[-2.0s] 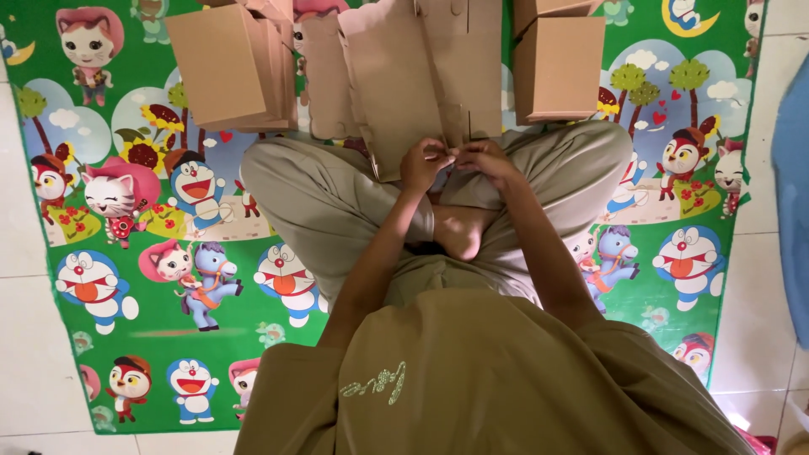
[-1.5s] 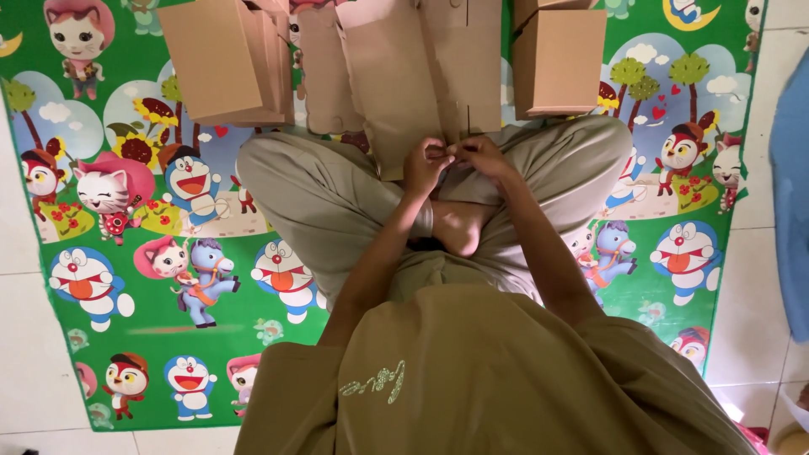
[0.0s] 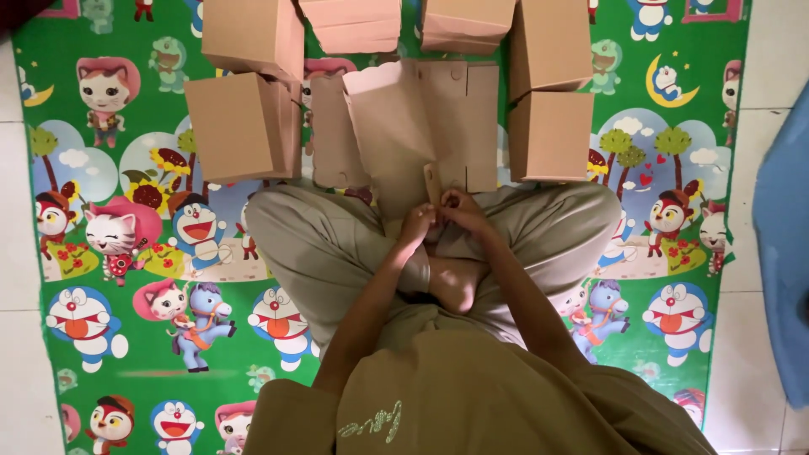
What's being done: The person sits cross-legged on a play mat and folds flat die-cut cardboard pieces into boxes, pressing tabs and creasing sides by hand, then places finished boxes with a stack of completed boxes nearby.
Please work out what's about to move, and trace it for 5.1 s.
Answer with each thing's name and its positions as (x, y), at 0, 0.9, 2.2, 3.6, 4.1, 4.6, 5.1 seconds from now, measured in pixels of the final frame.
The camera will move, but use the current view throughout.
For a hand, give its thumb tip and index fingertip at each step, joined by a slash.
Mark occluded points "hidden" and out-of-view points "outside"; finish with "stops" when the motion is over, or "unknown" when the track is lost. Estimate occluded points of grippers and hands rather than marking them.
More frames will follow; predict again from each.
brown cardboard box with scalloped lid: (398, 139) (403, 161) (405, 155) (417, 140) (423, 128) (421, 163) (423, 164)
left hand: (433, 209)/(438, 217) (426, 166)/(427, 158) (431, 194)/(429, 186) (383, 198)/(389, 175) (393, 167)/(397, 161) (423, 211)/(426, 202) (425, 201)/(415, 196)
right hand: (437, 208)/(441, 201) (442, 171)/(445, 172) (446, 196)/(448, 192) (469, 131)/(462, 111) (436, 216)/(436, 211) (432, 201)/(454, 202) (442, 211)/(444, 218)

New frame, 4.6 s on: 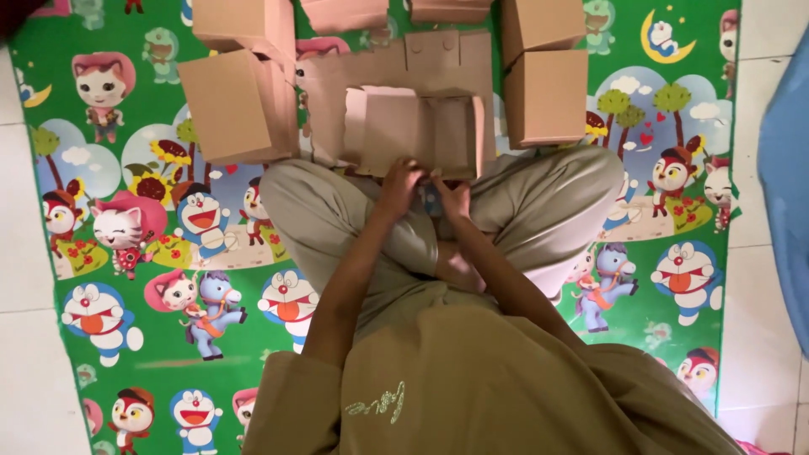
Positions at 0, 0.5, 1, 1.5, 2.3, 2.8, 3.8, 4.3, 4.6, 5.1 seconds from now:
brown cardboard box with scalloped lid: (415, 131) (417, 132) (413, 138) (415, 135) (414, 135) (410, 140) (404, 141) (408, 136) (431, 131) (427, 120)
left hand: (420, 181)/(423, 172) (421, 170)/(411, 166) (421, 176)/(422, 171) (423, 178)/(424, 171) (423, 179)/(426, 172) (420, 195)/(423, 177) (421, 192)/(419, 177) (433, 182)/(432, 180) (417, 191)/(408, 146) (382, 178)/(379, 158)
right hand: (428, 169)/(451, 171) (439, 179)/(443, 187) (429, 184)/(435, 181) (430, 178)/(437, 181) (427, 177)/(436, 181) (421, 186)/(431, 185) (419, 182)/(428, 180) (427, 173)/(440, 179) (463, 152)/(458, 170) (421, 179)/(423, 185)

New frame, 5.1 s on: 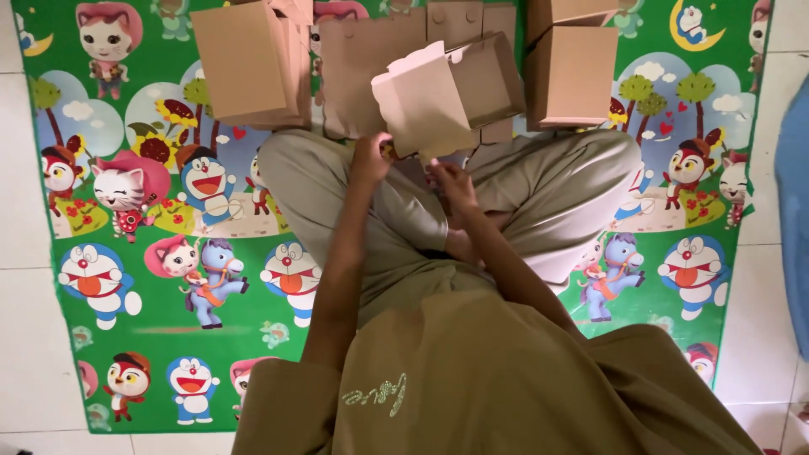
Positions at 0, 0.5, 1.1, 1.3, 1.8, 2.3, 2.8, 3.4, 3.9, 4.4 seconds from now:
brown cardboard box with scalloped lid: (446, 96) (444, 88) (437, 92) (432, 97) (432, 103) (438, 100) (420, 111) (424, 95) (428, 94) (433, 135)
left hand: (394, 154)/(393, 133) (419, 154)/(412, 151) (428, 162)/(423, 155) (424, 171)/(420, 162) (426, 168)/(418, 163) (439, 180)/(438, 160) (431, 188)/(429, 180) (446, 129)/(441, 128) (466, 143)/(458, 137) (460, 138)/(454, 134)
right hand: (436, 158)/(437, 164) (437, 156)/(438, 159) (436, 168)/(434, 167) (423, 171)/(428, 173) (421, 177)/(424, 174) (436, 169)/(433, 170) (433, 171)/(438, 174) (434, 187)/(487, 130) (468, 150)/(499, 129) (479, 131)/(480, 123)

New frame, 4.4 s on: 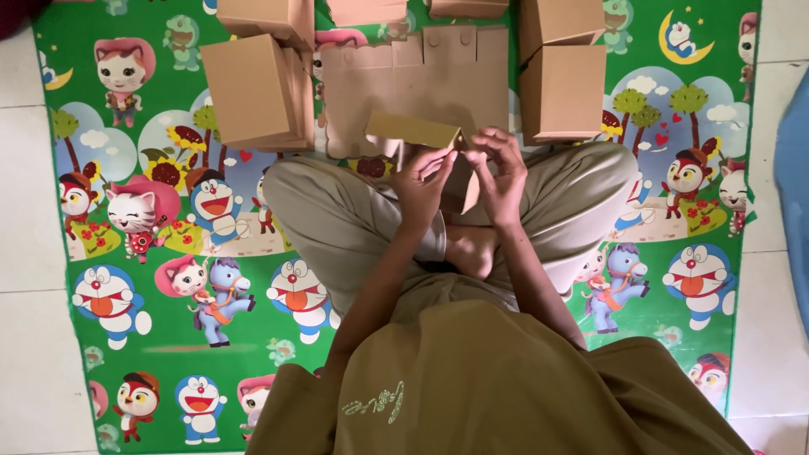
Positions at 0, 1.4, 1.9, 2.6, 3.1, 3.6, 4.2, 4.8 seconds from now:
brown cardboard box with scalloped lid: (427, 154) (422, 173) (411, 124) (424, 118) (419, 126) (422, 127) (561, 22) outside
left hand: (454, 156)/(447, 152) (443, 178)/(432, 165) (460, 150)/(448, 151) (381, 99)/(381, 94) (373, 140)/(376, 114) (394, 131)/(382, 118) (384, 137)/(386, 123) (395, 136)/(399, 125)
right hand: (471, 148)/(472, 141) (456, 177)/(458, 169) (449, 158)/(456, 151) (476, 125)/(481, 116) (452, 175)/(448, 168) (438, 155)/(459, 131) (556, 87)/(566, 78) outside

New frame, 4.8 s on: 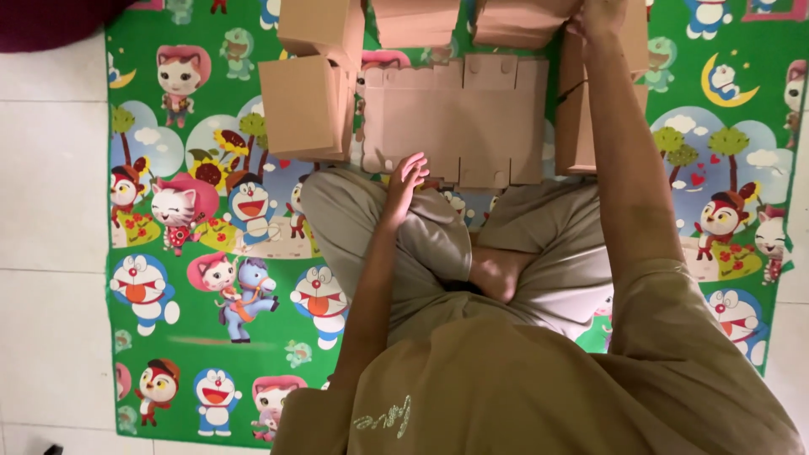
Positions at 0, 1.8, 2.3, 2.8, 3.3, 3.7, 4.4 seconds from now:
brown cardboard box with scalloped lid: (531, 5) outside stops
flat die-cut cardboard sheet: (453, 121) (410, 107) (418, 96) (416, 109) (415, 116) (396, 110) (377, 94)
left hand: (417, 165)/(421, 153) (424, 199)/(414, 174) (423, 199)/(416, 172) (428, 200)/(418, 170) (431, 204)/(419, 175) (431, 203)/(417, 178) (400, 164)/(387, 145)
right hand: outside (455, 163)/(462, 151) (471, 141)/(477, 99) (468, 171)/(490, 156) (475, 161)/(500, 144) (447, 161)/(454, 137) (409, 158)/(417, 127)

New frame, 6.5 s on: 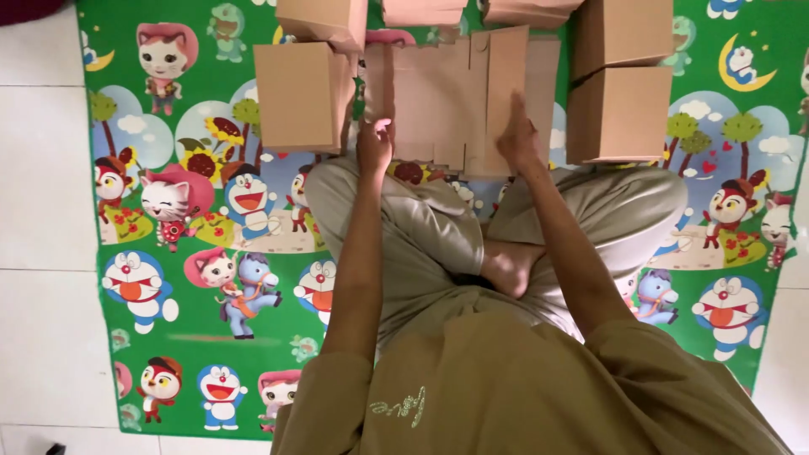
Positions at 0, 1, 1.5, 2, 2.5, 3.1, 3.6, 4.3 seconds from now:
flat die-cut cardboard sheet: (445, 104) (442, 112) (469, 108) (471, 116) (473, 114) (469, 106) (477, 114) (453, 115)
left hand: (386, 131)/(390, 120) (381, 102)/(373, 99) (474, 121)/(457, 88) (466, 136)/(475, 77) (479, 141)/(459, 98) (410, 129)/(392, 130) (423, 142)/(397, 120) (475, 142)/(472, 139)
right hand: (505, 135)/(516, 92) (485, 157)/(495, 104) (484, 156)/(490, 107) (486, 162)/(497, 105) (494, 157)/(500, 112) (528, 150)/(523, 141) (554, 192)/(545, 147) (508, 168)/(539, 154)

